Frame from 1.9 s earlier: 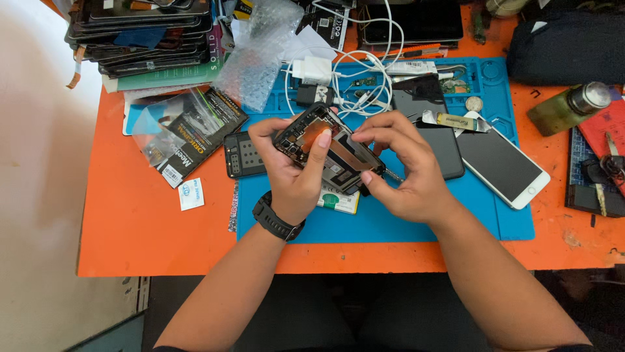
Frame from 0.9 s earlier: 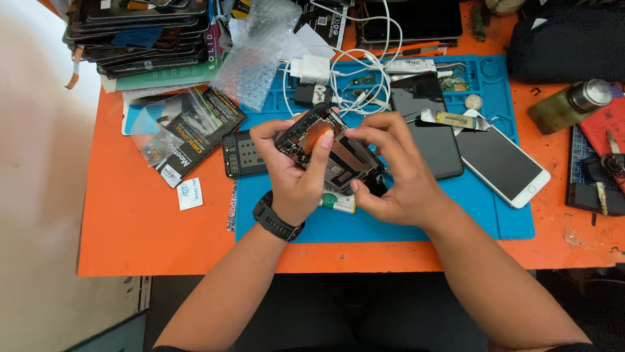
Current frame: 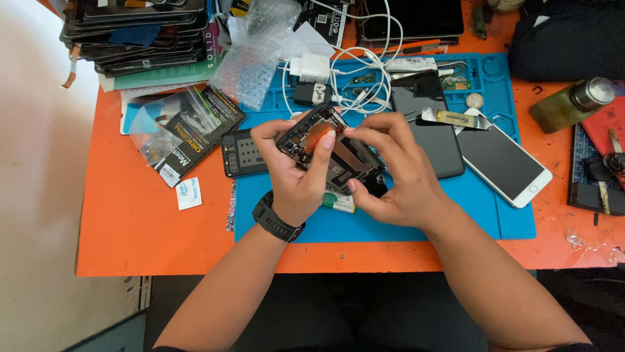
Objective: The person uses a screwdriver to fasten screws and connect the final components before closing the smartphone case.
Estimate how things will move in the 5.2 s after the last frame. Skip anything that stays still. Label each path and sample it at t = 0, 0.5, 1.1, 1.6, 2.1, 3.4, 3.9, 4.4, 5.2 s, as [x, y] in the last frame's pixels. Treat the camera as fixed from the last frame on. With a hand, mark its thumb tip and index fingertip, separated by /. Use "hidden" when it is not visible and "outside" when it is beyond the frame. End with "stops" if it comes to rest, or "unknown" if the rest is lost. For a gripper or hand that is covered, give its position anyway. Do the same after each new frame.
opened smartphone chassis with copper foil: [329, 151] [330, 151] [329, 150] [329, 151] [332, 154] [332, 156] [333, 157] [328, 154] [356, 165]
left hand: [327, 138]/[292, 127] [332, 137]/[296, 126] [327, 137]/[294, 125] [332, 136]/[297, 123] [326, 137]/[291, 119] [328, 139]/[296, 123] [332, 141]/[301, 122] [321, 131]/[294, 112] [364, 161]/[348, 114]
right hand: [351, 176]/[345, 130] [354, 178]/[346, 130] [352, 171]/[343, 134] [352, 170]/[342, 132] [356, 167]/[350, 134] [352, 174]/[345, 137] [354, 169]/[345, 129] [346, 165]/[355, 129] [359, 158]/[355, 151]

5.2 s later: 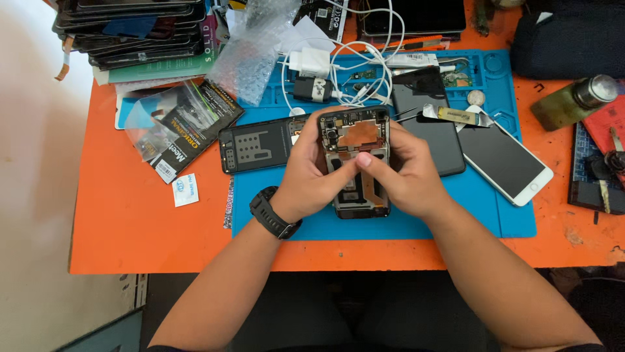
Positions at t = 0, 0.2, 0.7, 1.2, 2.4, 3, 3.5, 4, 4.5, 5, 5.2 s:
opened smartphone chassis with copper foil: [356, 161] [357, 160] [357, 156] [358, 157] [359, 156] [377, 151] [380, 153] [377, 152] [380, 153] stops
left hand: [364, 158]/[348, 109] [364, 155]/[351, 110] [363, 151]/[357, 112] [365, 156]/[356, 121] [365, 159]/[356, 123] [374, 161]/[368, 120] [371, 161]/[367, 124] [373, 162]/[367, 119] [369, 159]/[368, 121] [372, 161]/[375, 124] [373, 162]/[376, 124]
right hand: [359, 155]/[355, 148] [361, 152]/[358, 157] [367, 150]/[363, 159] [369, 149]/[364, 155] [365, 150]/[365, 157] [361, 151]/[368, 147] [364, 152]/[367, 150] [364, 145]/[368, 144] [363, 156]/[372, 143] stops

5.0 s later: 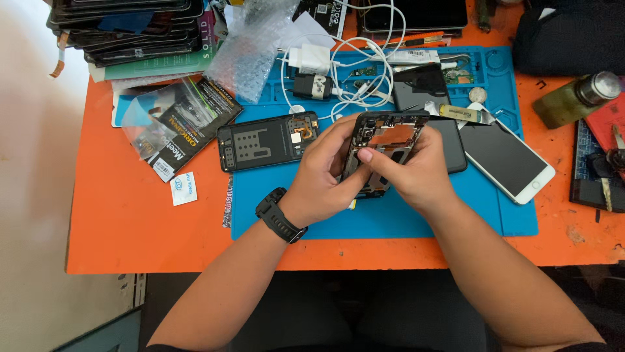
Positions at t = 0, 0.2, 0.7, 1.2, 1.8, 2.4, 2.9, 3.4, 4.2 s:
opened smartphone chassis with copper foil: [385, 151] [386, 150] [391, 151] [388, 152] [391, 153] [335, 119] [340, 111] [344, 105] [270, 87]
silver phone battery with green sticker: [352, 204] [352, 204] [352, 204] [352, 204] [352, 204] [352, 204] [352, 204] [352, 204] [330, 184]
left hand: [374, 158]/[377, 122] [375, 160]/[378, 122] [375, 158]/[383, 123] [379, 160]/[386, 124] [379, 158]/[387, 123] [342, 128]/[315, 79] [319, 123]/[309, 67] [318, 112]/[318, 73] [253, 83]/[224, 61]
right hand: [363, 150]/[373, 148] [363, 149]/[374, 145] [367, 143]/[377, 150] [368, 145]/[376, 148] [365, 145]/[375, 148] [359, 140]/[377, 108] [374, 126]/[380, 119] [384, 120]/[387, 123] [326, 206]/[321, 162]

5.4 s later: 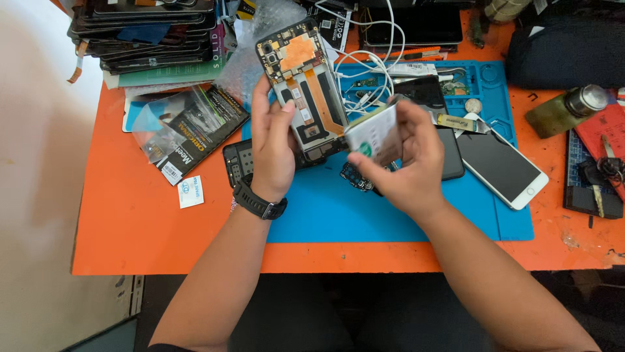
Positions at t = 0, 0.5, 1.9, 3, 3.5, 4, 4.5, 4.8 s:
opened smartphone chassis with copper foil: [303, 91] [330, 98] [352, 95] [332, 109] [332, 185] [348, 210] [334, 211] [334, 211]
silver phone battery with green sticker: [375, 137] [380, 117] [356, 129] [371, 132] [430, 106] [385, 118] [351, 125] [318, 123]
left hand: [285, 104]/[268, 69] [326, 126]/[305, 75] [340, 147]/[328, 80] [332, 127]/[310, 84] [328, 221]/[337, 156] [338, 244]/[350, 186] [357, 115]/[356, 100] [311, 102]/[323, 97]
right hand: [354, 161]/[397, 104] [382, 133]/[430, 83] [364, 144]/[390, 99] [390, 135]/[410, 103] [452, 106]/[454, 96] [403, 115]/[410, 107] [405, 120]/[389, 121] [358, 152]/[362, 144]

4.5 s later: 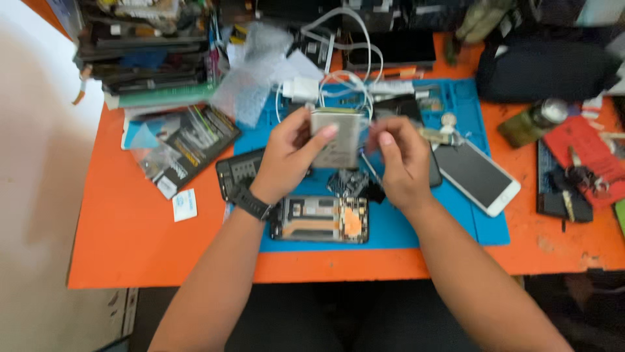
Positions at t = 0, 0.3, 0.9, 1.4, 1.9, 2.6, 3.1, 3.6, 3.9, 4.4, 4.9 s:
silver phone battery with green sticker: [335, 139] [306, 138] [301, 129] [315, 134] [324, 140] [331, 149] [313, 134] [324, 141] [336, 152] [340, 160] [352, 155]
small piece of yellow tape: [337, 159] [337, 159] [347, 147] [344, 143] [348, 156] [346, 157] [342, 135] [362, 126] [365, 142] [349, 198] [349, 198]
left hand: [340, 130]/[338, 116] [299, 119]/[310, 114] [324, 130]/[309, 107] [341, 143]/[319, 121] [343, 146]/[321, 128] [346, 153]/[328, 135] [334, 137]/[308, 116] [336, 137]/[336, 119] [349, 163]/[352, 147] [348, 168]/[352, 155] [343, 159]/[356, 144]
right hand: [384, 134]/[371, 135] [345, 165]/[349, 157] [355, 146]/[351, 148] [352, 146]/[352, 134] [355, 143]/[354, 143] [359, 145]/[358, 149] [350, 149]/[355, 127] [385, 125]/[378, 123] [357, 144]/[385, 136] [356, 144]/[382, 139] [361, 145]/[372, 132]

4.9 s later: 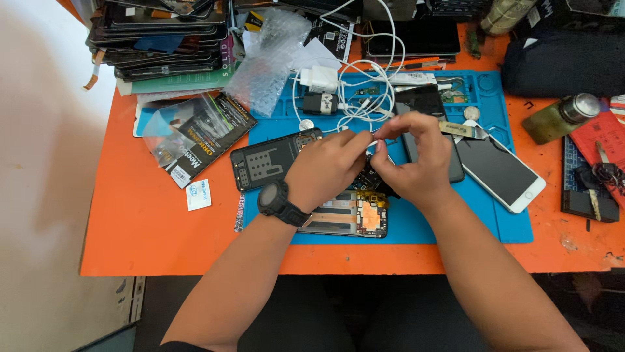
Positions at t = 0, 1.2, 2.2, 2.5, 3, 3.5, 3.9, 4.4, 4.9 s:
silver phone battery with green sticker: [369, 149] [355, 143] [351, 135] [344, 140] [322, 124] [346, 131] [342, 131] [347, 130] [348, 132]
small piece of yellow tape: [372, 198] [372, 198] [372, 198] [372, 198] [369, 199] [379, 151] [375, 126] [371, 134] [376, 144]
left hand: [359, 153]/[374, 137] [368, 153]/[372, 129] [364, 141]/[360, 117] [357, 134]/[346, 112] [334, 115]/[322, 90] [373, 149]/[368, 145] [367, 143]/[365, 139] stops
right hand: [380, 138]/[393, 125] [385, 139]/[414, 121] [379, 135]/[385, 106] [372, 135]/[376, 128] [373, 195]/[373, 188] [374, 144]/[372, 145] [376, 144]/[378, 123] [377, 140]/[393, 133] [378, 138]/[400, 146]

